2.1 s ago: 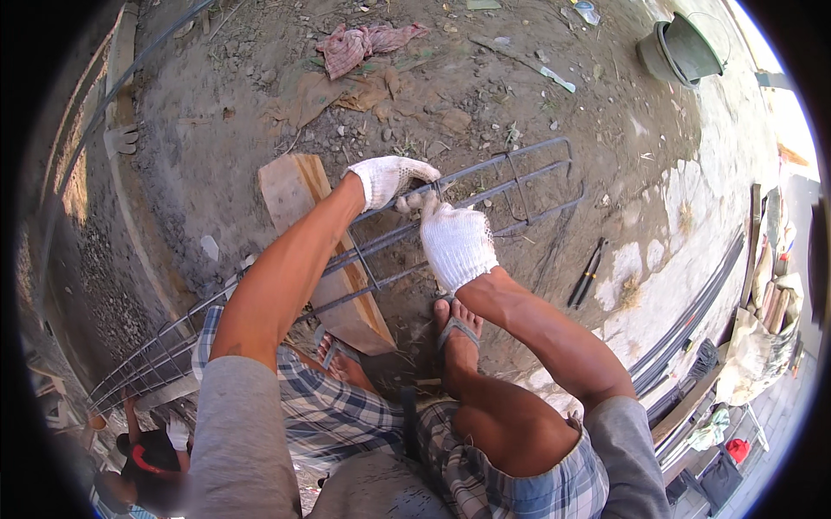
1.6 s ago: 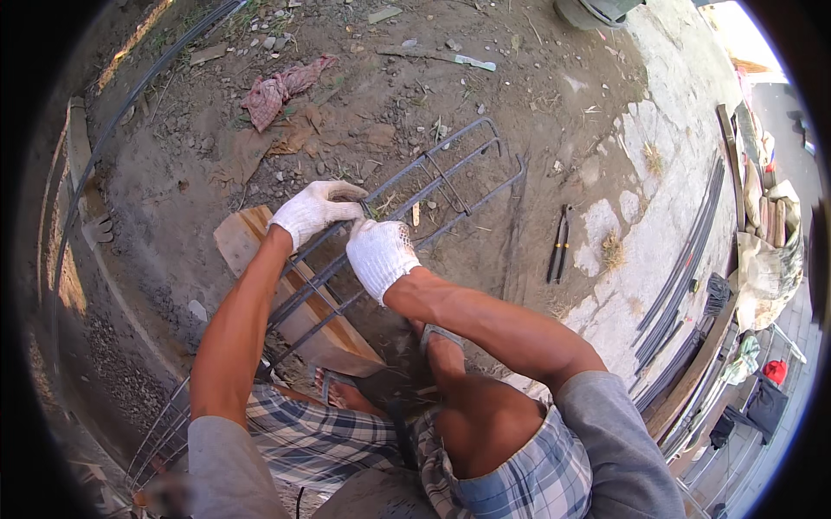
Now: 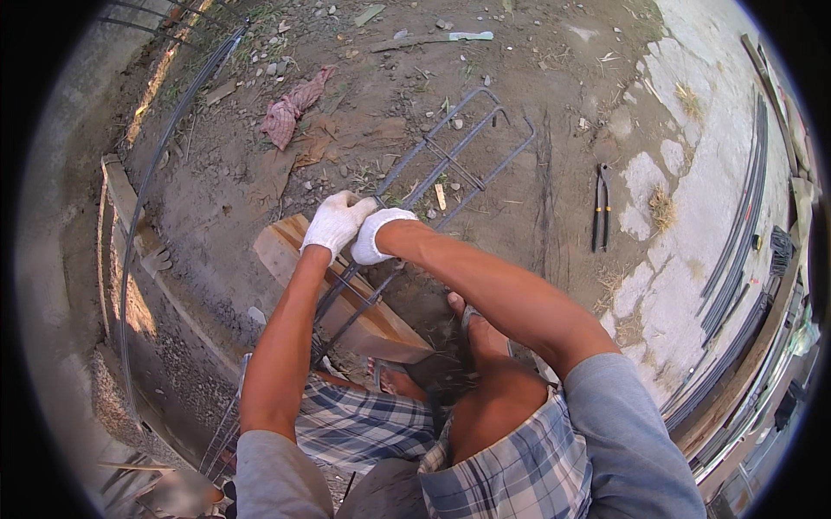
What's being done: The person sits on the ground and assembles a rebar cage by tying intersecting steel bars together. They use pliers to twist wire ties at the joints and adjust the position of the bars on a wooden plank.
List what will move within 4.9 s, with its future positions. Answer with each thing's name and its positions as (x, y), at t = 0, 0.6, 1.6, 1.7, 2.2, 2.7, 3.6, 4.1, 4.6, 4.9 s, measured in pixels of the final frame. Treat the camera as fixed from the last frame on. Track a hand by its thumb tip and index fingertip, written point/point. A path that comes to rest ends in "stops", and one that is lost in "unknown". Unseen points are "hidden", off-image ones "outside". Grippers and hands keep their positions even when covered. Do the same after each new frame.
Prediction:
pliers with black and yellow handles: (602, 206) (602, 206) (602, 206) (602, 206) (602, 206) (602, 206) (612, 195) (496, 179) (361, 195) (359, 195)
thin tie wire: hidden (372, 204) (376, 191) (376, 192) (382, 189) (372, 189) (384, 194) (389, 190) stops
left hand: (370, 204)/(364, 209) (383, 201)/(385, 205) (381, 201)/(376, 195) (382, 200)/(378, 192) (379, 202)/(379, 191) (369, 203)/(371, 188) (380, 204)/(380, 188) (385, 202)/(386, 188) (389, 198)/(390, 194) (391, 199)/(392, 199)
right hand: (359, 254)/(366, 244) (375, 211)/(386, 212) (359, 181)/(355, 178) (355, 174)/(349, 168) (384, 186)/(383, 185) (376, 197)/(385, 191) (607, 218)/(612, 212) (509, 206)/(513, 193) (399, 188)/(386, 172) (393, 186)/(386, 174)

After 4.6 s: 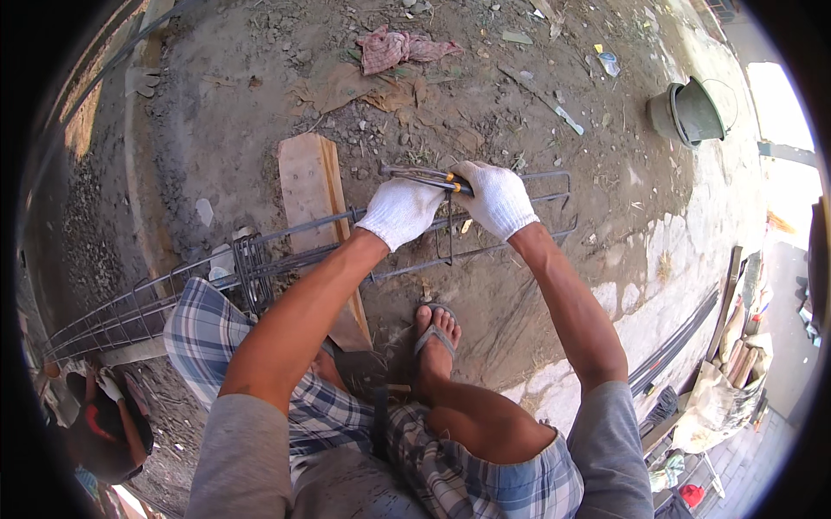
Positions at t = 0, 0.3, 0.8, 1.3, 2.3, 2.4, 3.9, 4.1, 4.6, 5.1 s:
pliers with black and yellow handles: (435, 179) (433, 177) (507, 174) (498, 167) (504, 189) (505, 190) (512, 188) (505, 195) (508, 178) (509, 183)
left hand: (440, 195)/(439, 192) (439, 197)/(434, 196) (445, 195)/(444, 188) (449, 194)/(448, 194) (468, 223)/(453, 199) stops
right hand: (458, 195)/(456, 173) (455, 190)/(454, 174) (532, 194)/(522, 173) (531, 156)/(501, 133) (528, 221)/(541, 208) (528, 222)/(540, 207) (539, 204)/(548, 190) (532, 237)/(546, 224) (541, 176)/(540, 151) (543, 207)/(546, 182)

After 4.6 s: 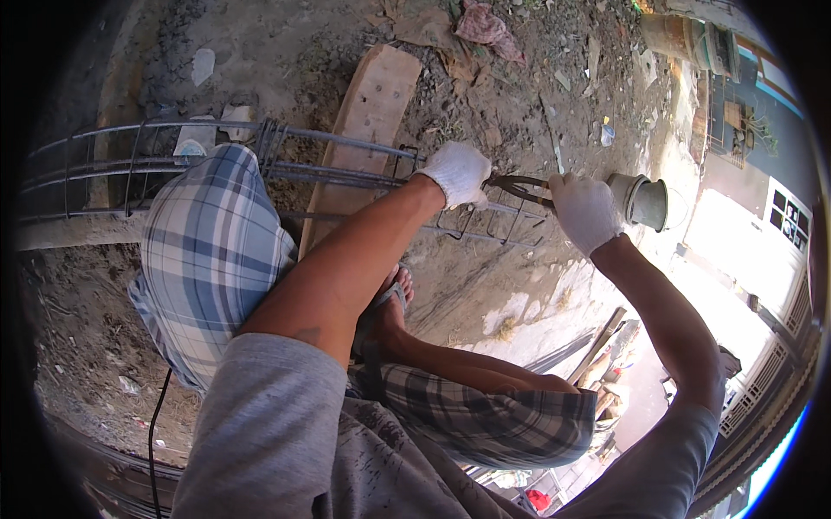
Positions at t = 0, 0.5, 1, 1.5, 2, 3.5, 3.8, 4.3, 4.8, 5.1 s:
pliers with black and yellow handles: (530, 189) (529, 194) (529, 193) (524, 197) (526, 199) (437, 304) (424, 291) (464, 288) stops
thin tie wire: hidden hidden hidden hidden hidden hidden hidden (433, 294) (430, 279) (423, 274)
left hand: (480, 206)/(467, 181) (479, 207)/(467, 181) (478, 206)/(467, 179) (478, 206)/(467, 178) (477, 205)/(466, 179) (446, 251)/(439, 270) (463, 205)/(459, 216) (422, 309)/(419, 300) (429, 284)/(422, 273) (415, 284)/(409, 274)
right hand: (557, 202)/(564, 185) (550, 225)/(556, 207) (553, 211)/(563, 193) (556, 218)/(554, 190) (538, 222)/(543, 235) (432, 310)/(441, 285) (405, 306)/(418, 283) (455, 279)/(439, 273) (437, 293)/(420, 283) (435, 286)/(428, 277)

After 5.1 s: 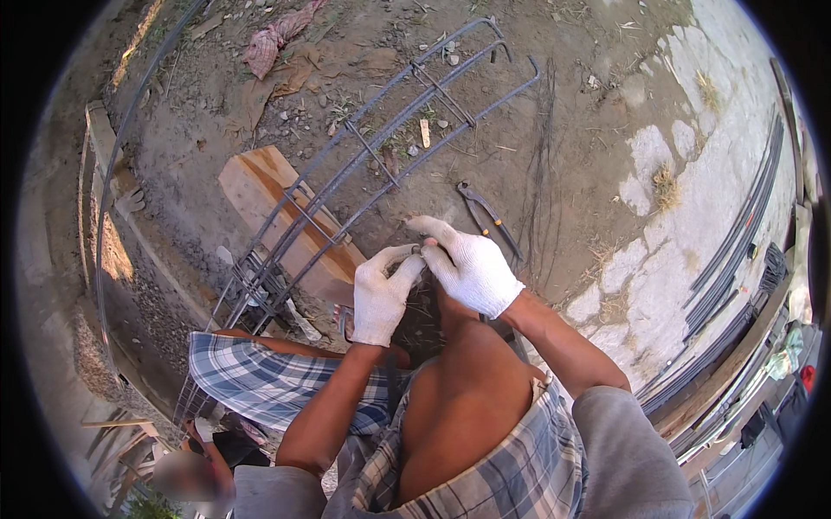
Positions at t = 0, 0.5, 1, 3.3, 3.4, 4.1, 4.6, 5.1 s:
thin tie wire: (419, 247) (452, 204) (442, 201) (407, 186) (407, 186) (408, 184) (406, 180) (410, 193)
left hand: (418, 262)/(417, 254) (398, 198)/(377, 178) (405, 181)/(396, 184) (405, 192)/(398, 175) (405, 191)/(398, 175) (402, 189)/(399, 168) (402, 185)/(394, 177) (404, 184)/(395, 182)
right hand: (434, 250)/(427, 244) (471, 203)/(469, 199) (461, 206)/(461, 199) (414, 187)/(411, 196) (414, 187)/(411, 195) (413, 194)/(422, 189) (417, 199)/(420, 189) (431, 240)/(420, 212)

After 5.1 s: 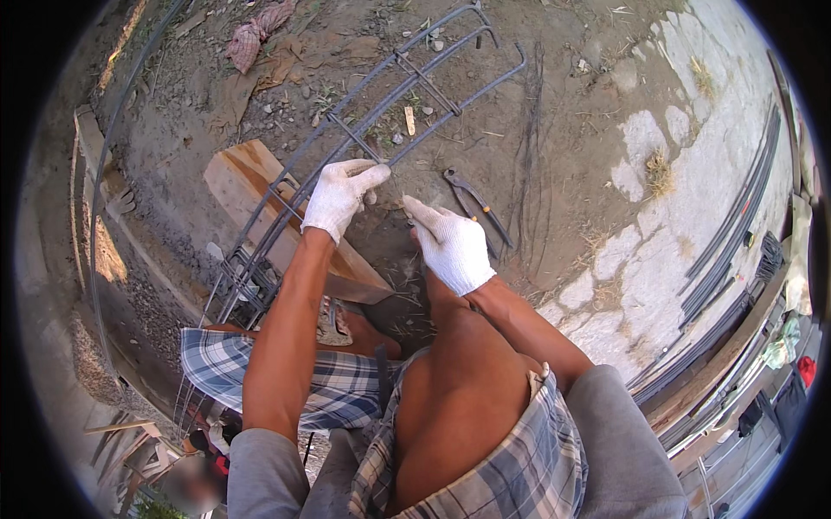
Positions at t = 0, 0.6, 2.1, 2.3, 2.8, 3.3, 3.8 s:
thin tie wire: (395, 182) (391, 179) (385, 170) (388, 169) (393, 173) (387, 171) (381, 166)
left hand: (388, 172)/(380, 171) (385, 169)/(373, 167) (380, 177)/(376, 165) (379, 166)/(380, 167) (391, 174)/(381, 168) (379, 166)/(382, 172) (374, 156)/(373, 160)
right hand: (417, 229)/(405, 201) (389, 206)/(390, 196) (392, 174)/(395, 176) (396, 174)/(393, 175) (398, 182)/(400, 175) (395, 181)/(395, 176) (387, 173)/(390, 174)

